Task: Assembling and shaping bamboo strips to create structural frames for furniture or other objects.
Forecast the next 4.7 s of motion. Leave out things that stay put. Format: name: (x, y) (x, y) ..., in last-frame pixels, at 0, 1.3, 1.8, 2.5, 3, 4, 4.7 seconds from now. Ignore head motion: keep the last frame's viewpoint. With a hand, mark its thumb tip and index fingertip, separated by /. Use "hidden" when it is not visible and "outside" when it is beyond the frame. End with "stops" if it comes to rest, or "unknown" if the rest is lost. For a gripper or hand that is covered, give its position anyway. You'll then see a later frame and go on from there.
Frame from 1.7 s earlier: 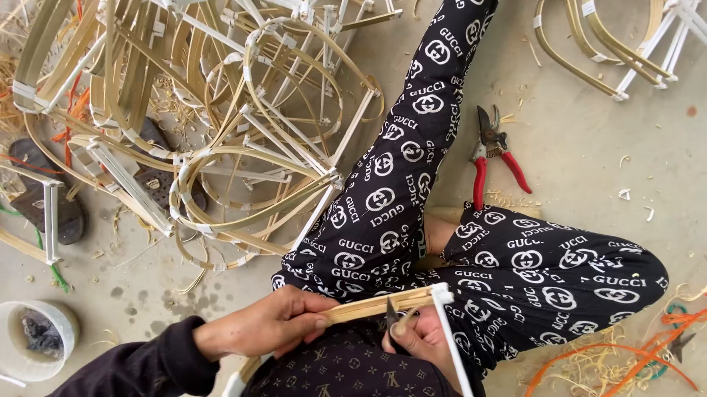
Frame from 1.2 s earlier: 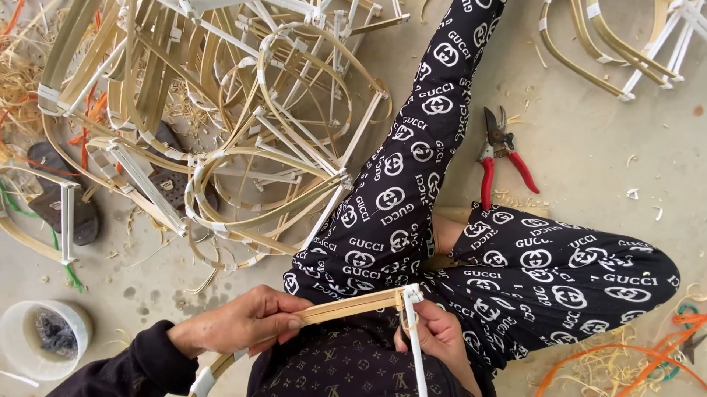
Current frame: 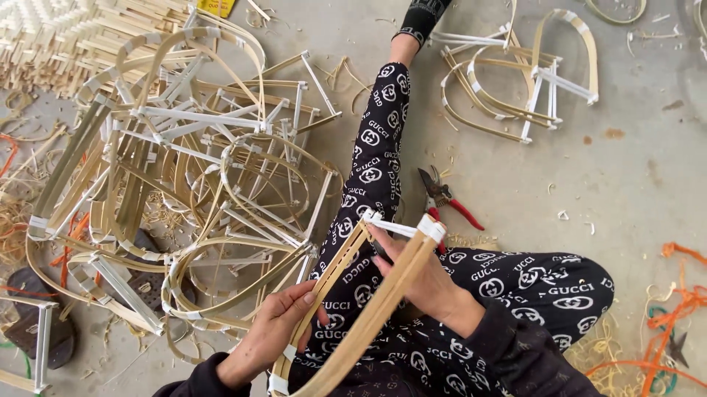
D-shaped bamboo frame with white crossbar: (351, 309) (348, 244) (369, 289) (395, 282) (385, 279) (395, 237) (358, 247)
knife with wooden handle: hidden (415, 289) (442, 285) (414, 330) (416, 332) (415, 339) (441, 317)
left hand: (312, 294)/(328, 286) (337, 247)/(334, 223) (300, 287)/(318, 276) (332, 275)/(351, 265) (339, 271)/(358, 263) (304, 249)/(310, 224) (342, 304)/(339, 271)
right hand: (377, 262)/(373, 222) (400, 239)/(373, 234) (419, 222)/(394, 210) (373, 275)/(364, 268) (380, 278)/(371, 266) (383, 283)/(370, 260) (421, 255)/(417, 226)

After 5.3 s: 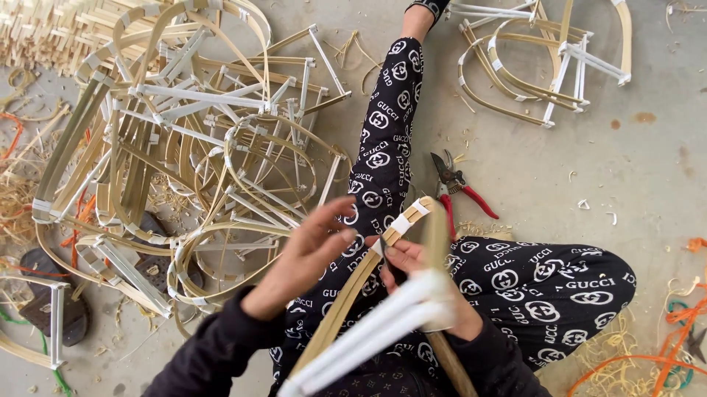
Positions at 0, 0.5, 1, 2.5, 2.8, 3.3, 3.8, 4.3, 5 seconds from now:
D-shaped bamboo frame with white crossbar: (376, 298) (353, 290) (371, 330) (351, 334) (358, 335) (361, 334) (361, 330) (364, 330) (405, 326)
knife with wooden handle: (431, 331) (428, 343) (408, 338) (373, 301) (376, 318) (384, 326) (387, 328) (393, 333) (398, 331)
left hand: (351, 236)/(354, 199) (364, 266)/(378, 253) (359, 276)/(371, 277) (349, 294)/(363, 289) (353, 291)/(366, 288) (354, 287)/(366, 288) (350, 285)/(365, 284) (351, 284)/(364, 284) (350, 287)/(364, 278)
right hand: (389, 250)/(369, 244) (392, 280)/(380, 254) (383, 291)/(373, 265) (374, 293)/(368, 283) (369, 300)/(361, 279) (371, 298)/(361, 275) (370, 297)/(360, 274) (369, 294)/(358, 274) (376, 293)/(366, 277)

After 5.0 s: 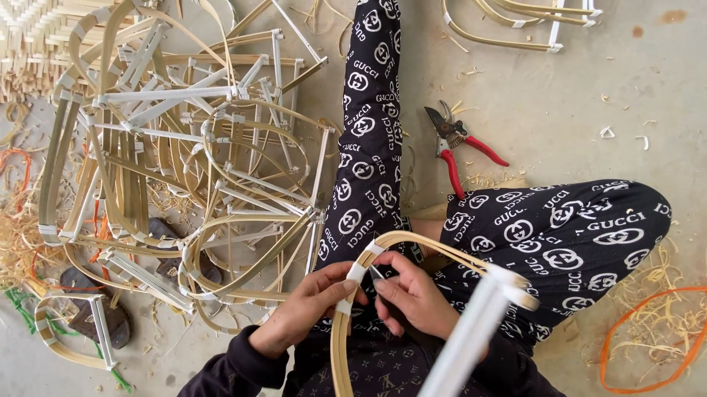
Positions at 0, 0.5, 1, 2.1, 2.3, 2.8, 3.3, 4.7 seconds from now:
D-shaped bamboo frame with white crossbar: (414, 314) (399, 326) (396, 311) (415, 295) (442, 305) (454, 313) (426, 290) (364, 200)
knife with wooden handle: (407, 320) (405, 321) (407, 317) (413, 317) (405, 320) (421, 327) (419, 324) hidden
left hand: (351, 281)/(367, 269) (352, 278)/(369, 276) (352, 285)/(369, 281) (361, 281)/(378, 274) (364, 275)/(378, 263) (363, 280)/(377, 264) (363, 282)/(380, 273) (365, 271)/(382, 252)
right hand: (379, 284)/(369, 268) (378, 288)/(365, 269) (382, 286)/(366, 274) (386, 275)/(372, 266) (376, 280)/(371, 260) (388, 274)/(377, 267) (388, 276)/(376, 269) (395, 279)/(382, 245)

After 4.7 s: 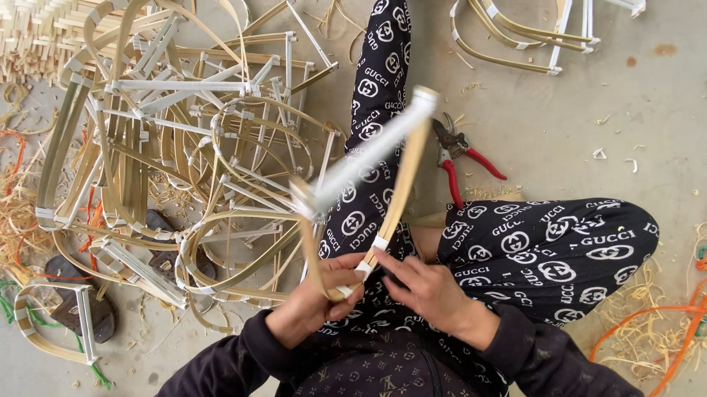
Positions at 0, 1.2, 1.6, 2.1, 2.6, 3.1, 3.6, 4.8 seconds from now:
D-shaped bamboo frame with white crossbar: (362, 204) (401, 234) (396, 219) (389, 221) (419, 223) (433, 252) (373, 166) (400, 170)
knife with wooden handle: hidden (443, 323) (450, 304) (458, 293) (446, 309) (432, 314) (444, 306) (455, 281)
left hand: (360, 274)/(377, 257) (353, 265)/(367, 243) (351, 266)/(364, 250) (350, 266)/(371, 261) (363, 249)/(381, 233) (359, 260)/(376, 243) (294, 218)/(285, 179) (304, 225)/(290, 184)
right hand: (388, 284)/(378, 249) (382, 264)/(377, 237) (415, 232)/(399, 225) (430, 218)/(404, 209) (416, 231)/(397, 224) (378, 259)/(373, 239) (402, 241)/(393, 204) (440, 224)/(433, 195)

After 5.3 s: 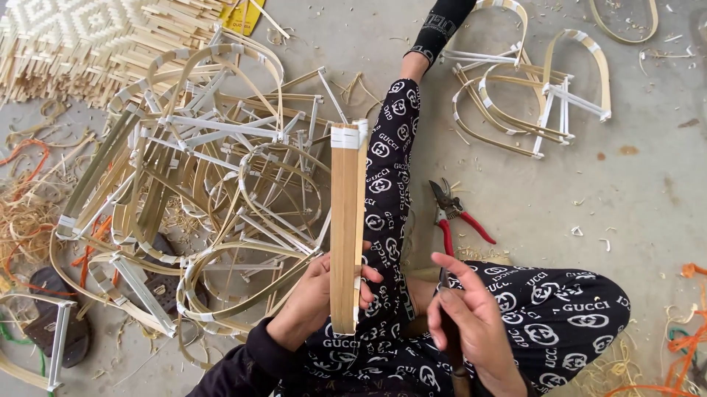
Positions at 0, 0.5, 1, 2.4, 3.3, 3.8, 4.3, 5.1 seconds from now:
D-shaped bamboo frame with white crossbar: (348, 226) (396, 193) (427, 207) (515, 93) stops
D-shaped bamboo frame with white crossbar: hidden hidden hidden hidden (354, 198) (380, 222) (363, 244) (437, 215)
knife with wooden handle: (454, 347) (438, 342) (445, 337) (438, 283) hidden hidden (424, 278) (424, 278)
left hand: (353, 261)/(368, 245) (341, 248)/(336, 216) (369, 288)/(364, 250) (271, 201)/(274, 171) (270, 122)/(280, 104) (344, 150)/(355, 120) (364, 160)/(376, 143) (431, 233)/(428, 169)
right hand: (443, 293)/(434, 258) (430, 277)/(418, 251) (428, 269)/(415, 247) (430, 241)/(420, 230) (394, 261)/(402, 211) (395, 296)/(389, 291) (382, 322)/(373, 308) (446, 219)/(435, 207)

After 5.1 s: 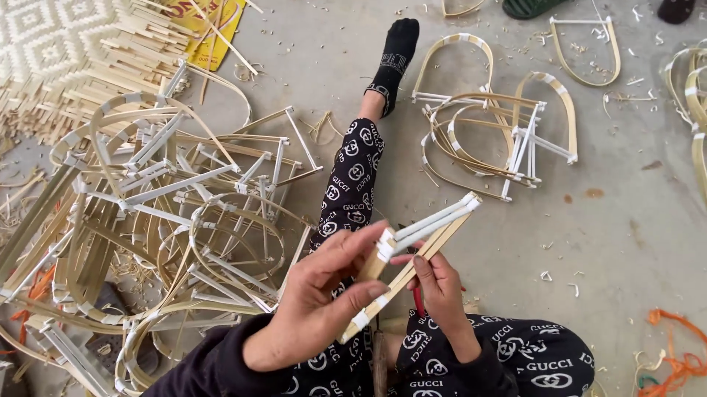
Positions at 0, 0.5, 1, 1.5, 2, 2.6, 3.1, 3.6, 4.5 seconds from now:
D-shaped bamboo frame with white crossbar: (403, 259) (402, 287) (358, 322) (333, 331) (362, 341) (351, 342) (342, 341) (340, 268) (491, 164)
red-handled pruning shears: (418, 289) (418, 289) (418, 289) (425, 260) (384, 303) (391, 305) (402, 298) (445, 271) (442, 255)
left hand: (382, 289)/(383, 222) (385, 297)/(404, 241) (393, 253)/(410, 247) (361, 273)/(378, 263) (363, 289)/(380, 277) (361, 292)/(378, 283) (358, 292)/(374, 281) (282, 211)/(280, 183) (225, 175)/(224, 159)
right hand: (420, 258)/(410, 245) (413, 270)/(401, 253) (390, 288)/(393, 264) (422, 274)/(437, 252) (430, 291)/(439, 263) (405, 327)/(398, 270) (395, 303)/(405, 285) (418, 263)/(421, 232) (515, 214)/(504, 208)

